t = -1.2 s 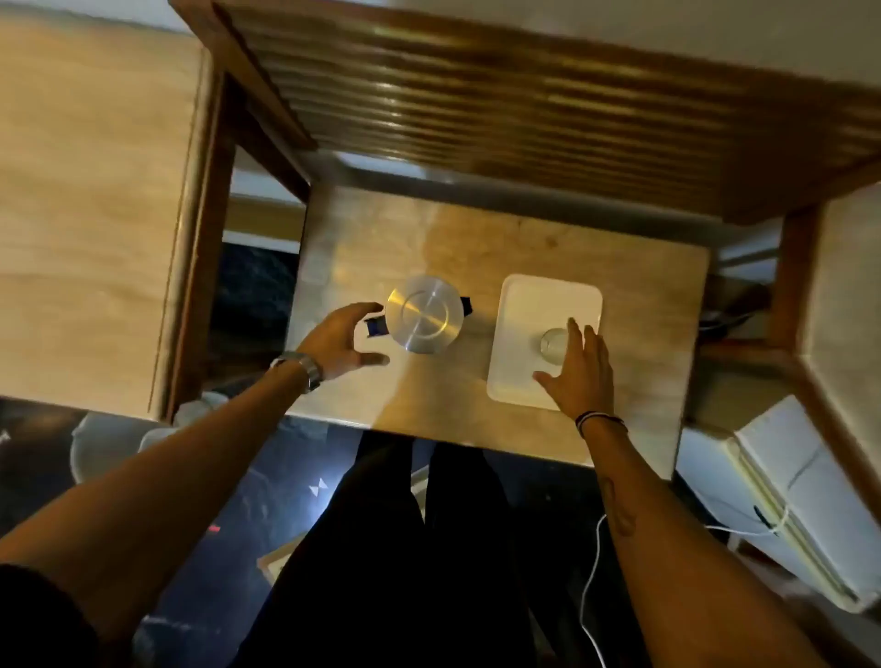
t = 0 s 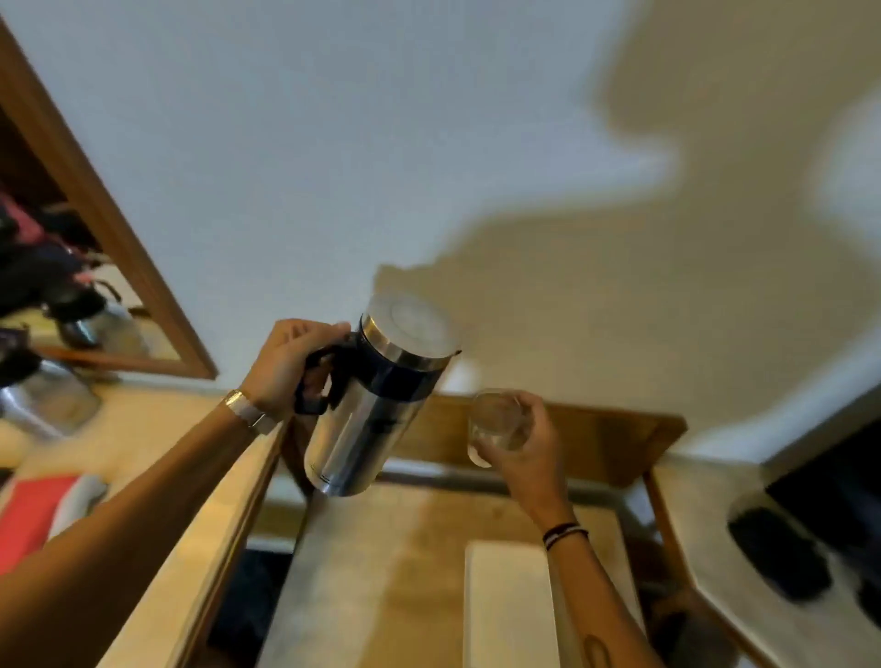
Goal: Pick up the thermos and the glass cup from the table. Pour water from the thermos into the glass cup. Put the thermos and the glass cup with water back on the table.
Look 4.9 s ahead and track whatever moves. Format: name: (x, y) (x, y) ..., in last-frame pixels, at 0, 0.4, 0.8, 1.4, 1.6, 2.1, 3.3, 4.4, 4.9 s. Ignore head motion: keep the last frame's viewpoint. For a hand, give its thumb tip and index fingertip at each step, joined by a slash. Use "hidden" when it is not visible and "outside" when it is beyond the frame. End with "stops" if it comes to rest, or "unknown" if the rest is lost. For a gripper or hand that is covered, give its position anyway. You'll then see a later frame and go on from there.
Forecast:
steel thermos with blue handle: (377, 399) (355, 131) outside outside outside outside outside (387, 37) (396, 21)
clear glass cup: (496, 428) (542, 192) (568, 143) (577, 116) (588, 115) (600, 114) (571, 142) outside outside
left hand: (355, 335)/(326, 367) outside outside outside outside outside outside outside outside
right hand: (468, 437)/(503, 396) (503, 179)/(560, 91) (531, 78)/outside (538, 37)/outside (555, 32)/outside (572, 27)/outside (541, 80)/(611, 9) outside outside

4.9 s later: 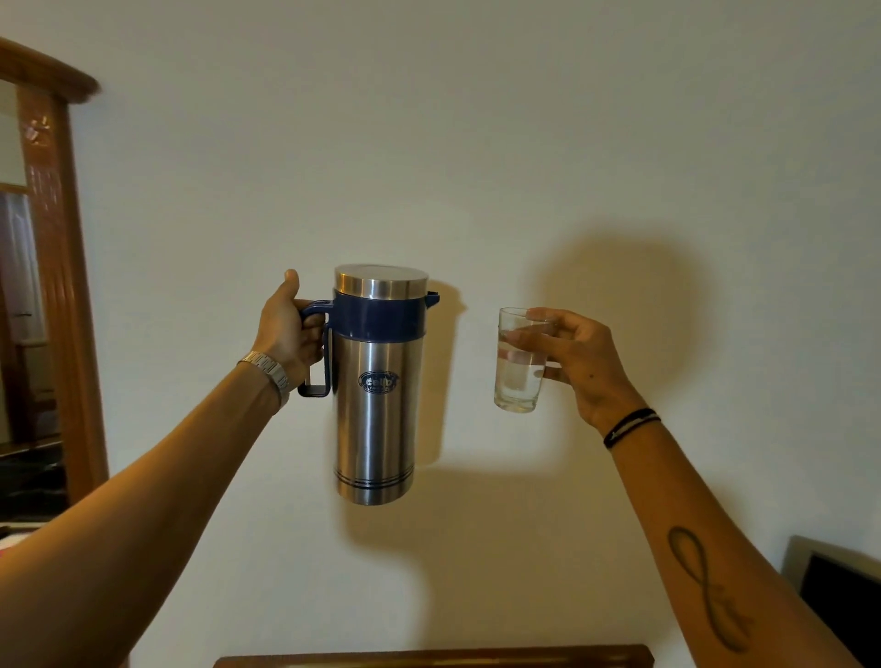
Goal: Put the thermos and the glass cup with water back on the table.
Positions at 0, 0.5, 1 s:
steel thermos with blue handle: (377, 383) (372, 582) outside
clear glass cup: (520, 359) (499, 585) outside
left hand: (288, 276)/(315, 316) (297, 503)/(314, 549) outside
right hand: (511, 342)/(526, 321) (485, 592)/(503, 541) outside

